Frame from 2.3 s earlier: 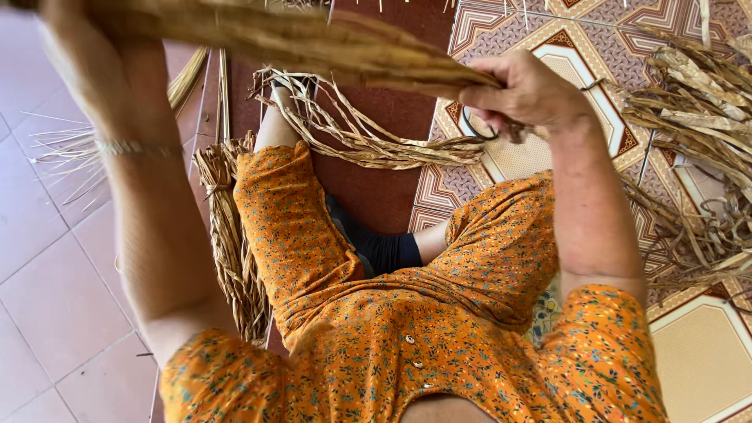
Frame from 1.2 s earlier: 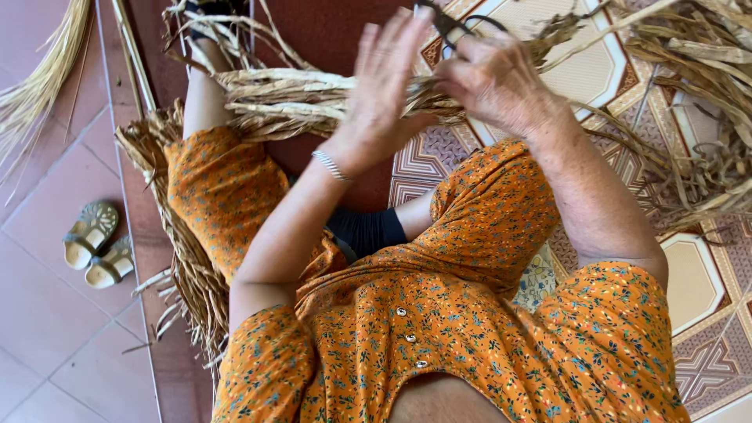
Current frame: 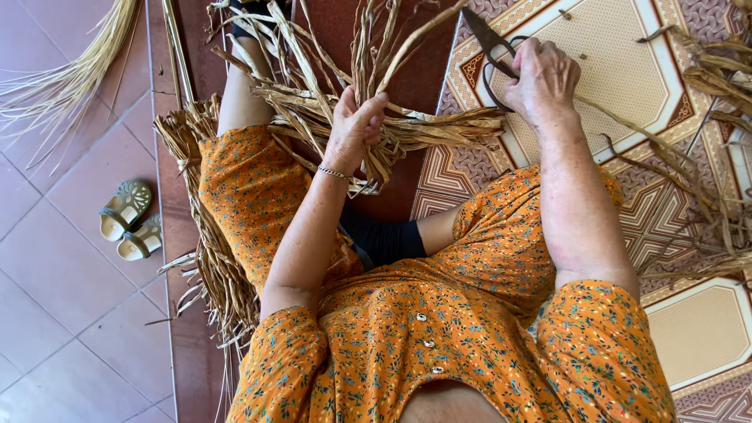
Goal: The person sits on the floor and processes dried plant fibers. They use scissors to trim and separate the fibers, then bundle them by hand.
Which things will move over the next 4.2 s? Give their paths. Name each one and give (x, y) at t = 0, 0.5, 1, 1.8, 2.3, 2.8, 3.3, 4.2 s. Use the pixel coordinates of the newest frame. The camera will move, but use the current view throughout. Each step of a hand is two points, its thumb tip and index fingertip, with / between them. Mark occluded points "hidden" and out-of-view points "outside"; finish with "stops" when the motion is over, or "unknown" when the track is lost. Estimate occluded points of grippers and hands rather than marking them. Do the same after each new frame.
bundle of dried brown fibers: (362, 112) (360, 112) (358, 111) (362, 110) (365, 110) (371, 115) (372, 116) (377, 116)
black metal scissors: (499, 56) (534, 48) (586, 71) (463, 106) (462, 110) (451, 122) (454, 116) (444, 128)
left hand: (382, 94)/(372, 93) (369, 86)/(367, 94) (367, 86)/(366, 97) (372, 86)/(375, 99) (377, 90)/(377, 102) (388, 97)/(385, 98) (390, 97)/(386, 101) (391, 96)/(393, 94)
right hand: (520, 82)/(524, 61) (539, 62)/(561, 31) (610, 59)/(576, 50) (456, 100)/(443, 94) (456, 100)/(440, 94) (429, 127)/(437, 94) (443, 115)/(439, 101) (423, 132)/(432, 101)

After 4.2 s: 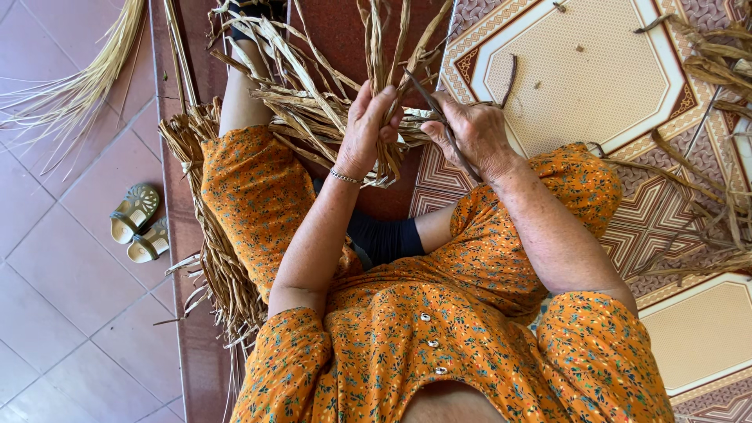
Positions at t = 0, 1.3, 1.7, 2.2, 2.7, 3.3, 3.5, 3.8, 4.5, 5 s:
bundle of dried brown fibers: (378, 112) (373, 112) (372, 109) (370, 114) (369, 120) (365, 117) (366, 119) stops
black metal scissors: (444, 121) (478, 107) (501, 94) (510, 83) (507, 82) (471, 113) (470, 102) (457, 109) (453, 108) (467, 113)
left hand: (392, 91)/(393, 89) (377, 93)/(383, 104) (372, 94)/(378, 112) (374, 99)/(380, 113) (391, 109)/(388, 100) (379, 104)/(385, 104) (382, 108)/(389, 103) (382, 112)/(390, 113) (381, 114)/(387, 121) (381, 115)/(388, 120)
right hand: (425, 127)/(433, 96) (481, 84)/(452, 105) (524, 59)/(476, 82) (529, 56)/(485, 76) (500, 82)/(481, 64) (459, 106)/(462, 126) (463, 104)/(446, 91) (442, 107)/(435, 96) (443, 104)/(437, 109) (453, 115)/(441, 92)

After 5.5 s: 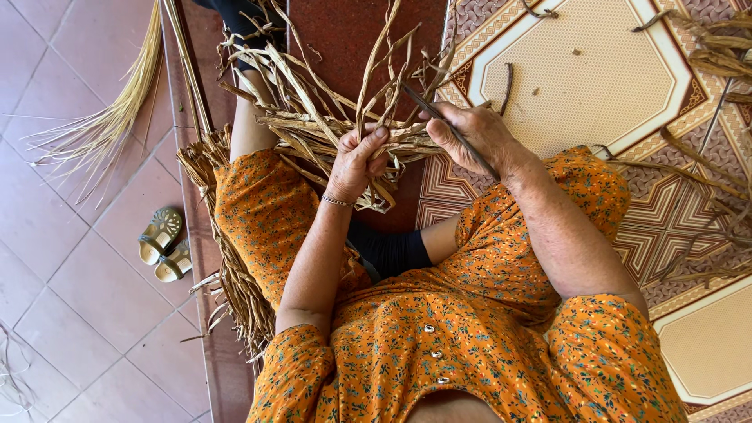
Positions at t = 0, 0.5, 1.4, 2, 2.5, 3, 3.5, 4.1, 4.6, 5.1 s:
bundle of dried brown fibers: (367, 139) (367, 139) (372, 144) (380, 149) (378, 150) (382, 151) (364, 151) (358, 156) (343, 151) (322, 138)
black metal scissors: (450, 129) (461, 116) (470, 96) (462, 98) (483, 75) (489, 66) (507, 79) (485, 78) (520, 69) (445, 128)
left hand: (380, 131)/(385, 137) (381, 129)/(387, 134) (388, 138)/(395, 141) (398, 147)/(405, 147) (397, 149)/(405, 151) (402, 155)/(408, 153) (381, 145)/(382, 152) (374, 150)/(373, 162) (353, 151)/(355, 144) (314, 131)/(322, 155)
right hand: (433, 130)/(430, 117) (446, 125)/(443, 93) (466, 84)/(446, 92) (457, 87)/(441, 98) (502, 52)/(449, 64) (500, 48)/(458, 63) (493, 57)/(481, 74) (470, 61)/(461, 85) (535, 34)/(481, 61) (429, 114)/(420, 132)

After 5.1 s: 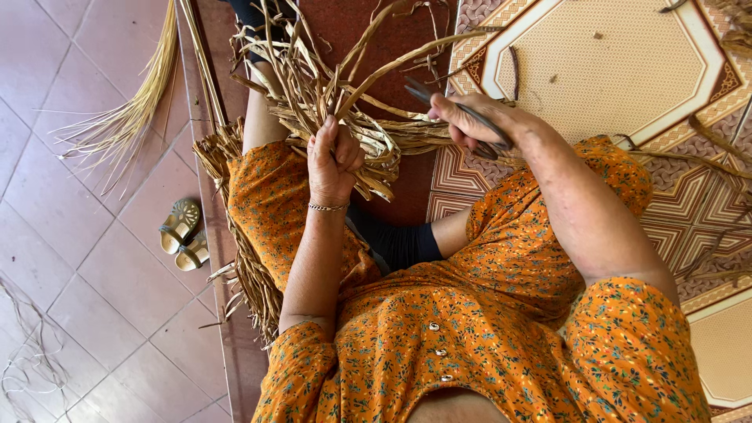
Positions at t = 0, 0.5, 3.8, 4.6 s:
bundle of dried brown fibers: (335, 127) (326, 127) (388, 137) (391, 111)
black metal scissors: (461, 115) (400, 90) hidden (657, 15)
left hand: (326, 119)/(335, 144) (319, 123)/(342, 104) (451, 149)/(466, 98) outside
right hand: (444, 100)/(435, 120) (380, 54)/(381, 100) unknown

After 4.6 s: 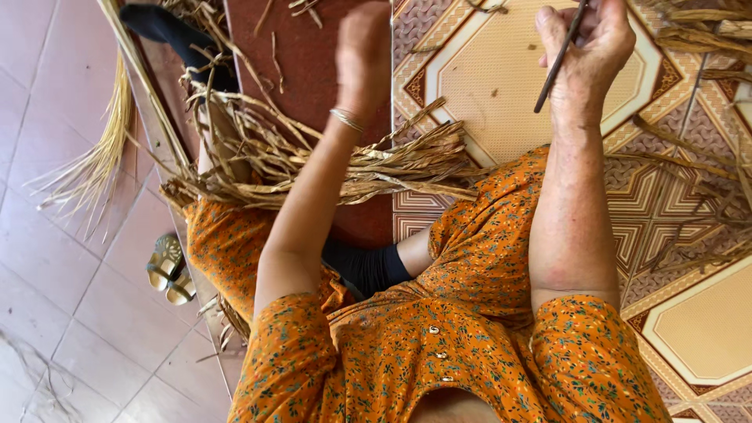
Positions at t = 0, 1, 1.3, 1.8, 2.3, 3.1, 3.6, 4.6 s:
black metal scissors: (564, 49) (553, 31) stops
a few thin dried fiber strands: hidden outside outside (717, 106) outside (695, 84) (570, 117) (592, 115)
left hand: (388, 29)/(388, 1) (396, 65)/(400, 64) (412, 79)/(420, 72) (418, 88)/(428, 82) (511, 112)/(521, 106) (518, 83)/(533, 72) (478, 100)/(497, 107) (461, 91)/(479, 92)
right hand: (542, 20)/outside (552, 47)/(554, 42) (642, 107)/(658, 96) (593, 111)/(599, 107) (653, 62)/(651, 62) (742, 43)/(720, 58) (484, 134)/(486, 111) (484, 134)/(495, 117)

